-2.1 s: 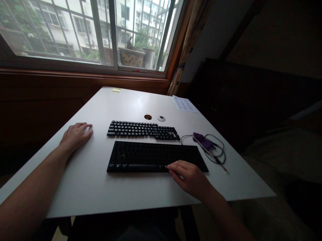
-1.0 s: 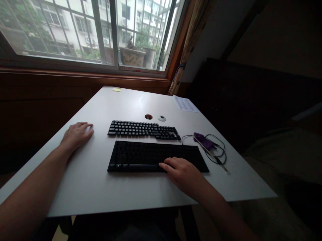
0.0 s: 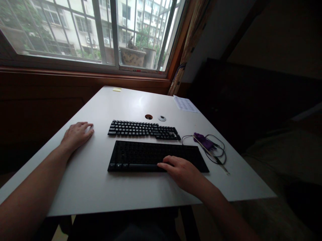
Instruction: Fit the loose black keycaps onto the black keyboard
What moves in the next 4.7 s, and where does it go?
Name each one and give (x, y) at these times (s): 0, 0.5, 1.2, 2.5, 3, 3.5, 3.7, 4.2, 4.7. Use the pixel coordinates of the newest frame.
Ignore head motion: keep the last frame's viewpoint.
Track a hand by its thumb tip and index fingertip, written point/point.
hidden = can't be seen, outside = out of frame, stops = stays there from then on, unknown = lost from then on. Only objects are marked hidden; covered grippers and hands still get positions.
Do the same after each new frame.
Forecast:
black keycap: hidden hidden hidden (154, 140) (165, 144) (177, 164) stops
right hand: (171, 170)/(158, 165) (169, 168)/(159, 162) (165, 143)/(158, 135) (155, 141)/(152, 139) (167, 147)/(163, 140) (181, 168)/(175, 161) (181, 168)/(175, 162) stops

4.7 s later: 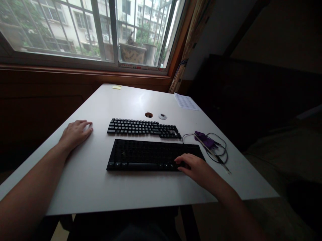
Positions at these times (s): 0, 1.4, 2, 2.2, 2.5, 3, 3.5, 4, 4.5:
right hand: (181, 168)/(175, 164) (178, 162)/(180, 149) (184, 166)/(179, 158) (184, 171)/(179, 168) (183, 171)/(178, 169) (183, 171)/(177, 169) (182, 171)/(176, 169) (179, 175)/(171, 169) (179, 177)/(169, 169)

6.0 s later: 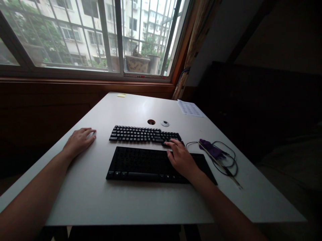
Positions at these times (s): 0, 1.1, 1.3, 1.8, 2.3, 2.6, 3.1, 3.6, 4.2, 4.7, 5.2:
black keycap: (164, 144) (163, 145) (162, 146) (161, 146) (161, 146) (161, 146) (169, 150) (188, 176) stops
right hand: (169, 150)/(166, 143) (167, 151)/(165, 144) (166, 151)/(164, 145) (166, 151)/(163, 145) (166, 147)/(163, 145) (163, 147)/(160, 145) (171, 151)/(170, 150) (189, 178)/(187, 176) stops

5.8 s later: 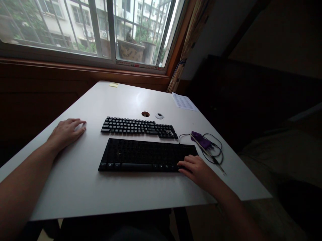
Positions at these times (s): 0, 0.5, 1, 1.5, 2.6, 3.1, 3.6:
right hand: (181, 168)/(178, 166) (182, 169)/(177, 167) (184, 171)/(178, 168) (184, 170)/(179, 168) (164, 141)/(159, 136) (163, 142)/(158, 137) (161, 142)/(157, 137)

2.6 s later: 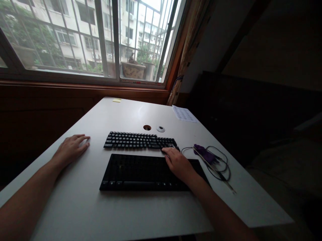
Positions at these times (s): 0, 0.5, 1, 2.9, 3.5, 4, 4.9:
black keycap: (164, 152) (162, 152) (160, 152) (192, 183) (191, 183) stops
right hand: (166, 156)/(161, 150) (165, 156)/(160, 151) (163, 157)/(159, 151) (193, 184)/(189, 184) (192, 184)/(187, 183) stops

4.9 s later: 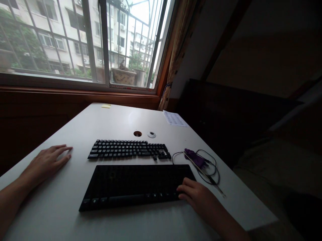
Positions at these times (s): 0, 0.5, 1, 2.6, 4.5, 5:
right hand: (182, 194)/(177, 194) (180, 191)/(177, 192) (180, 187)/(179, 175) (177, 187)/(178, 174) (182, 204)/(173, 198) (181, 203)/(172, 197)

